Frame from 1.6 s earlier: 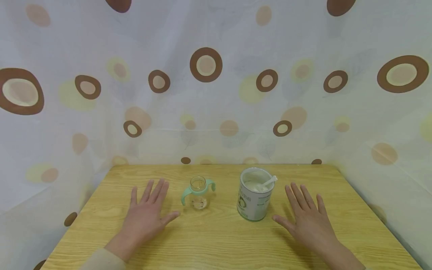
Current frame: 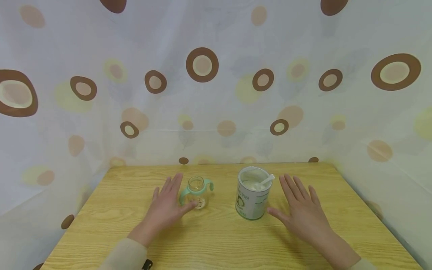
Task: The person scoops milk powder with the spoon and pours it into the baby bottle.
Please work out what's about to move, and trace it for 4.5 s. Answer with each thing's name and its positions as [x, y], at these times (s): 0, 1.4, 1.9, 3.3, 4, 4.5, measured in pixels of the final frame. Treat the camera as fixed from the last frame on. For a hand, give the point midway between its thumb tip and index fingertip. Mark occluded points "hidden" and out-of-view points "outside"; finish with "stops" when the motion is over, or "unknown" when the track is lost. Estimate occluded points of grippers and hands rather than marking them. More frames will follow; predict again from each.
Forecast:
clear baby bottle with green handles: [196, 193] [196, 193] [197, 192] [213, 204] [221, 211] [221, 212]
right hand: [277, 190] [276, 184] [275, 180] [273, 171] stops

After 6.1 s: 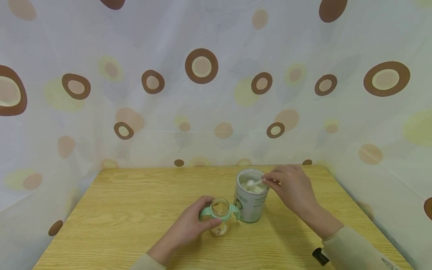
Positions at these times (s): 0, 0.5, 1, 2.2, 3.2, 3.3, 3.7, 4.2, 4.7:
right hand: [266, 180] [266, 182] [266, 182] [264, 185] [269, 183] [269, 182] [273, 180] [279, 178] [280, 178]

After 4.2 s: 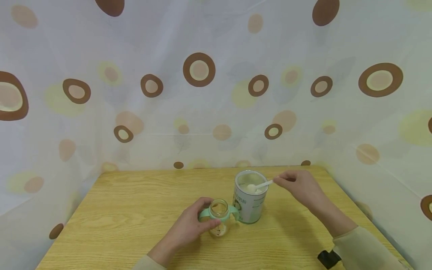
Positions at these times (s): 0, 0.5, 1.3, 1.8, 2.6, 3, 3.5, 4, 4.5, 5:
white plastic measuring spoon: [262, 185] [261, 184] [263, 183] [263, 182] [259, 179] [252, 181] [243, 188] [238, 193] [234, 198] [232, 200]
right hand: [276, 179] [277, 178] [280, 180] [280, 178] [282, 179] [276, 181] [270, 188] [263, 192] [255, 193] [252, 195]

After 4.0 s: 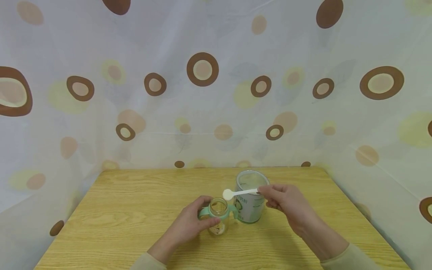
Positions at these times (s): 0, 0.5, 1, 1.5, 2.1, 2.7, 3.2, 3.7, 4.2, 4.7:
white plastic measuring spoon: [240, 193] [236, 197] [234, 199] [232, 201] [230, 203] [229, 204] [228, 205] [228, 204] [231, 199] [233, 196]
right hand: [265, 192] [256, 193] [254, 194] [252, 195] [248, 197] [244, 204] [244, 205] [245, 203] [249, 199] [254, 192]

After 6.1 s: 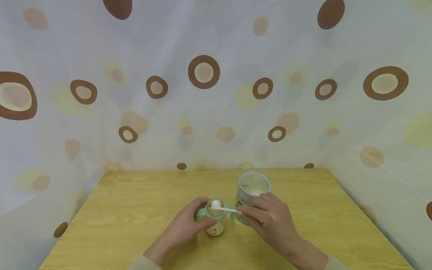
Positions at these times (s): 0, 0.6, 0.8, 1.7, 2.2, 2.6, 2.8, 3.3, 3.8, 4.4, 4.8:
white plastic measuring spoon: [225, 208] [230, 200] [234, 197] [261, 182] [264, 183] [262, 182] [261, 182] [259, 184] stops
right hand: [241, 209] [251, 199] [256, 194] [281, 180] [280, 180] [273, 182] [271, 183] [269, 184] stops

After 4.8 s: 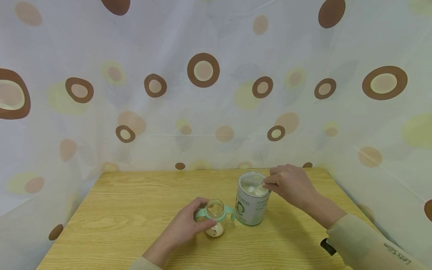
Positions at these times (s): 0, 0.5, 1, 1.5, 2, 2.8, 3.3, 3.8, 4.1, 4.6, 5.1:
white plastic measuring spoon: [259, 187] [259, 188] [260, 189] [260, 191] [261, 192] [264, 190] [266, 187] [265, 185] [265, 185] [267, 185] [268, 184]
right hand: [267, 185] [271, 189] [270, 190] [269, 190] [268, 190] [271, 185] [277, 182] [280, 180] [282, 180] [283, 180] [285, 182]

